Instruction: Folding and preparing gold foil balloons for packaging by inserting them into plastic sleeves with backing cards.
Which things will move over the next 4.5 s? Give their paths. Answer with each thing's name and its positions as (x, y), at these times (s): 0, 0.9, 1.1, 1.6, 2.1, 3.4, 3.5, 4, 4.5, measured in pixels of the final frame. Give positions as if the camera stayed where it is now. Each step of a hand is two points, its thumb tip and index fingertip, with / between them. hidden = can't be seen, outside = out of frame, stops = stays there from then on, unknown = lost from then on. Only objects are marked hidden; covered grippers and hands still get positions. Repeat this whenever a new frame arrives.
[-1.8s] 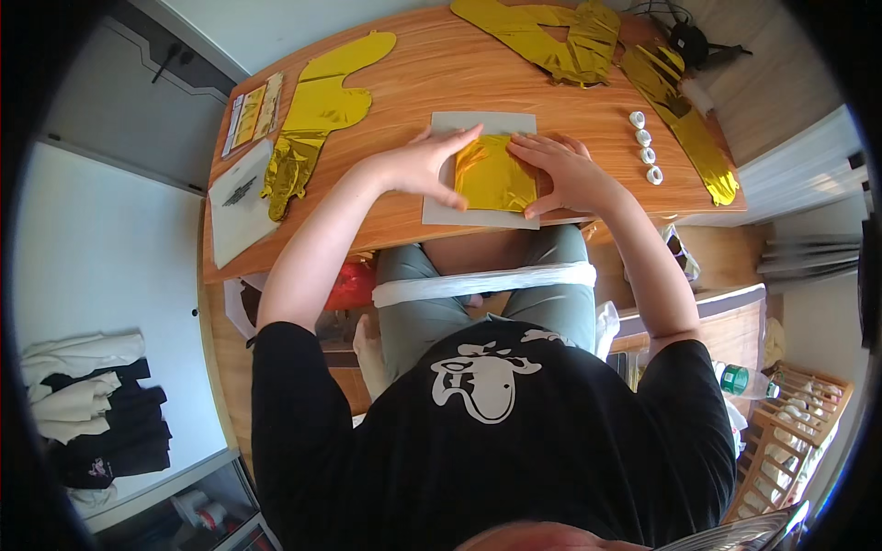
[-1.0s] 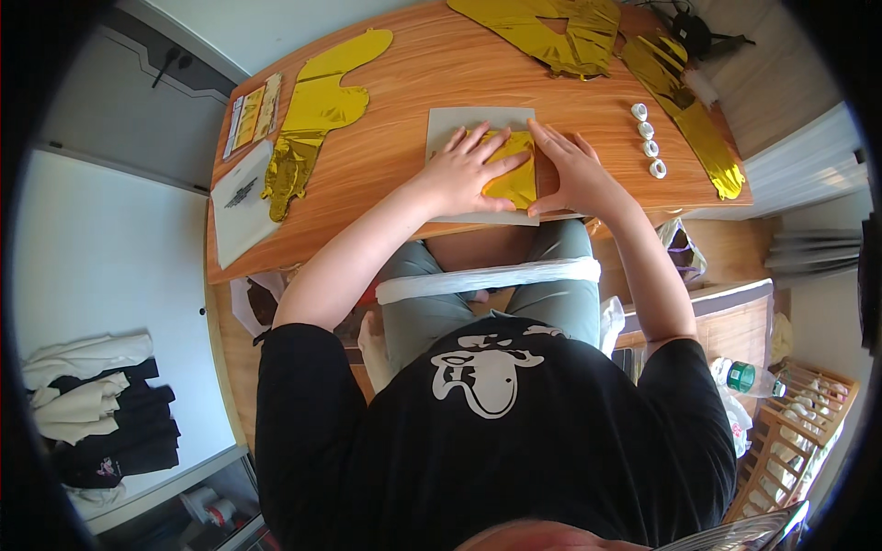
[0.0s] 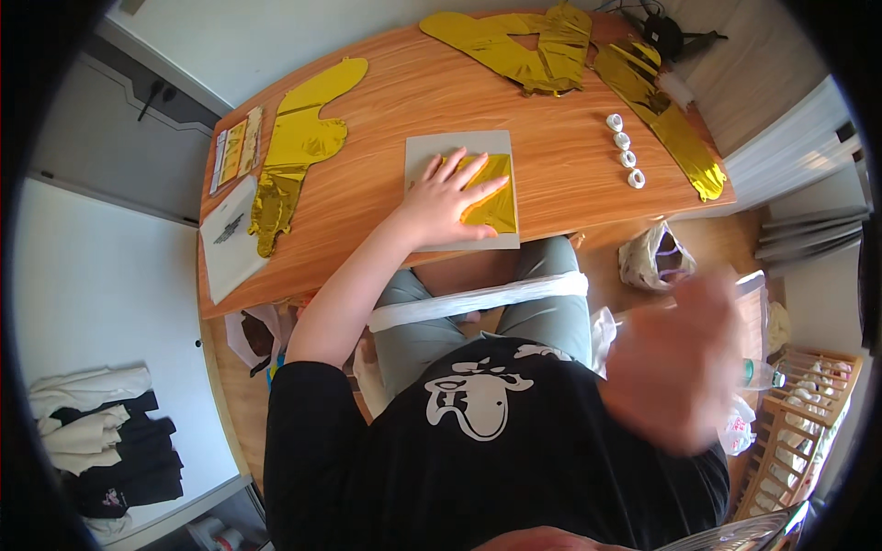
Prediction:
left hand: (490, 236)/(505, 180) (491, 235)/(502, 172) (488, 237)/(491, 163) (485, 226)/(470, 152) (447, 231)/(451, 157) (491, 198)/(509, 162) (491, 197)/(510, 162) (498, 209)/(511, 162) (500, 217)/(512, 163)
right hand: (624, 332)/(629, 359) (443, 394)/(396, 362) (489, 237)/(485, 211) (502, 222)/(510, 167) (505, 230)/(512, 169) (513, 246)/(512, 207) (494, 277)/(481, 254) (450, 283)/(456, 236) (436, 276)/(450, 230)

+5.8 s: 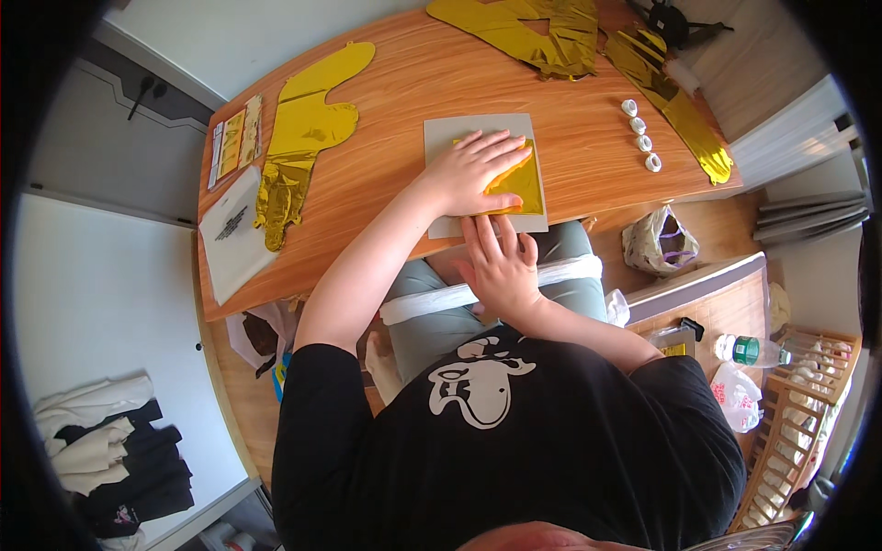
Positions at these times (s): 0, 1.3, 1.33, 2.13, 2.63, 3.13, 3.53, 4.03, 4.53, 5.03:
right hand: (461, 259)/(469, 216) (522, 247)/(518, 218) (517, 249)/(514, 220) (529, 232)/(526, 210) (532, 227)/(528, 209) (529, 218)/(527, 201) (472, 192)/(487, 135) (472, 194)/(489, 137) (470, 187)/(480, 130) (477, 183)/(482, 130)

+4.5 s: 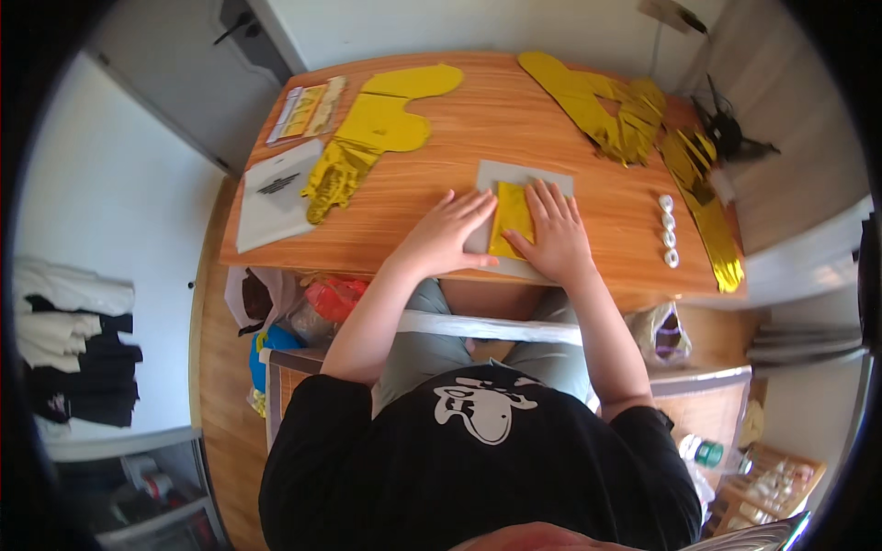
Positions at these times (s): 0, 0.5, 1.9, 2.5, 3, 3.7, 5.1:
clear plastic sleeve: (278, 197) (286, 196) (283, 190) (232, 174) (384, 216) (402, 217) (429, 214)
left hand: (491, 262)/(490, 195) (247, 214)/(234, 221) (236, 204)/(242, 206) (209, 204)/(212, 191) (351, 247)/(339, 220) (452, 249)/(443, 213) (483, 224)/(462, 188)

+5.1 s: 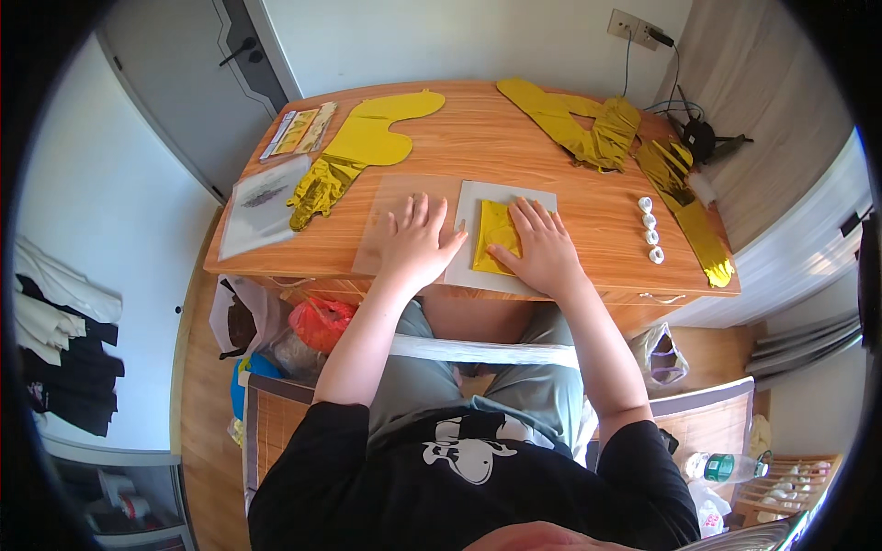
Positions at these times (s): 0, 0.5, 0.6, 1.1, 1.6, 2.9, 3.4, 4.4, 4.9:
folded gold foil balloon: (513, 238) (508, 235) (507, 234) (485, 230) (452, 238) (420, 240) (405, 239) (482, 292) (495, 329)
grey backing card: (503, 236) (503, 235) (503, 234) (483, 233) (447, 239) (417, 243) (404, 239) (476, 297) (497, 326)
clear plastic sleeve: (407, 227) (408, 226) (409, 226) (404, 225) (394, 240) (412, 242) (405, 239) (480, 299) (500, 327)
left hand: (459, 233)/(439, 201) (452, 227)/(448, 204) (452, 226)/(449, 203) (447, 230)/(435, 200) (431, 240)/(427, 208) (424, 246)/(421, 200) (423, 247)/(422, 203) (490, 345)/(510, 272) (422, 297)/(429, 304)
right hand: (494, 248)/(518, 203) (487, 244)/(512, 202) (485, 243)/(510, 201) (462, 235)/(487, 196) (440, 230)/(458, 194) (438, 282)/(457, 231) (432, 272)/(438, 241) (529, 322)/(507, 312) (560, 338)/(538, 328)

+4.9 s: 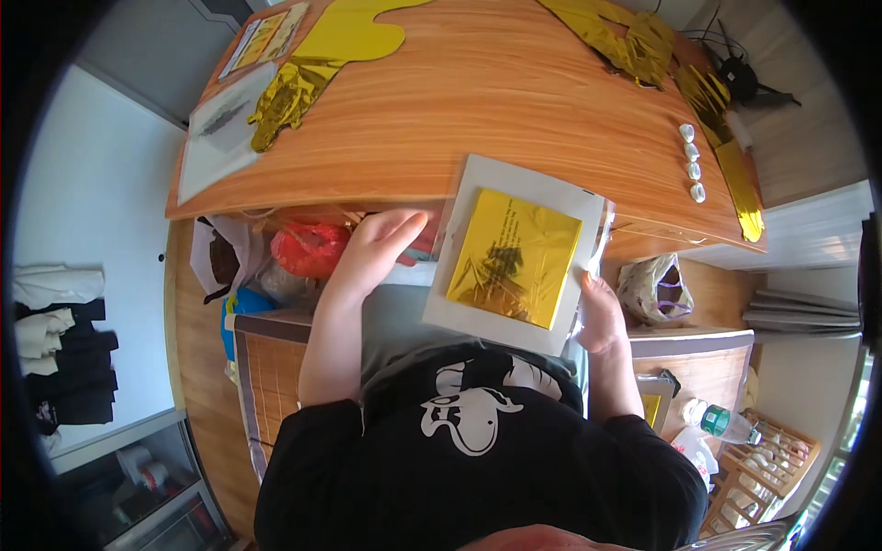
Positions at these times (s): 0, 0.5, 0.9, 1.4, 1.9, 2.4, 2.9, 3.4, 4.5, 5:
folded gold foil balloon: (513, 258) (511, 277) (508, 270) (504, 276) (502, 271) (543, 187) (525, 163) stops
grey backing card: (514, 255) (514, 269) (509, 264) (507, 270) (508, 263) (539, 187) (523, 174) (529, 166) stops
clear plastic sleeve: (517, 255) (516, 269) (512, 263) (513, 272) (514, 265) (543, 194) (527, 182) (532, 175) stops
left hand: (422, 219)/(430, 225) (436, 245)/(440, 237) (433, 233)/(443, 230) (441, 239)/(452, 231) (444, 224)/(460, 220) (553, 181)/(562, 130) (547, 218)/(566, 155) (554, 206)/(573, 156) (548, 196)/(569, 158) (545, 198)/(574, 163)
right hand: (589, 274)/(560, 256) (587, 289)/(566, 277) (581, 284)/(565, 273) (582, 281)/(561, 286) (582, 285)/(560, 284) (575, 242)/(563, 229) (603, 259)/(601, 276) (747, 156)/(746, 157) (743, 150)/(742, 153) (704, 180)/(701, 180)

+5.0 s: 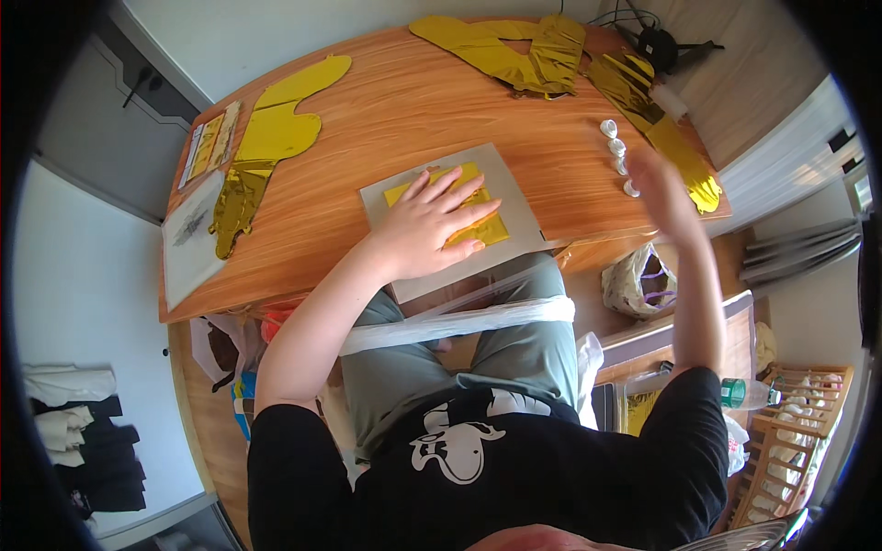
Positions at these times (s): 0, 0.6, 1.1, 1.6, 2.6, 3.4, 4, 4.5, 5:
folded gold foil balloon: (446, 215) (446, 215) (446, 215) (446, 215) (446, 215) (446, 215) (446, 215) (457, 213) (451, 187)
grey backing card: (451, 220) (451, 220) (451, 220) (451, 220) (451, 220) (451, 220) (451, 220) (457, 217) (450, 188)
clear plastic sleeve: (455, 229) (455, 229) (455, 229) (455, 229) (455, 229) (455, 229) (455, 229) (461, 226) (453, 200)
thin translucent straw: hidden (552, 246) (516, 208) (511, 205) hidden hidden hidden hidden hidden
left hand: (476, 244)/(497, 202) (485, 235)/(495, 188) (484, 235)/(472, 172) (483, 232)/(474, 174) (468, 224)/(475, 173) (477, 226)/(474, 175) unknown
right hand: (637, 171)/(636, 172) (577, 263)/(582, 260) (534, 237)/(544, 236) (509, 276)/(527, 240) (449, 301)/(476, 248) (463, 296)/(475, 250) (484, 274)/(502, 238) (519, 266)/(524, 246) (550, 224)/(549, 212)

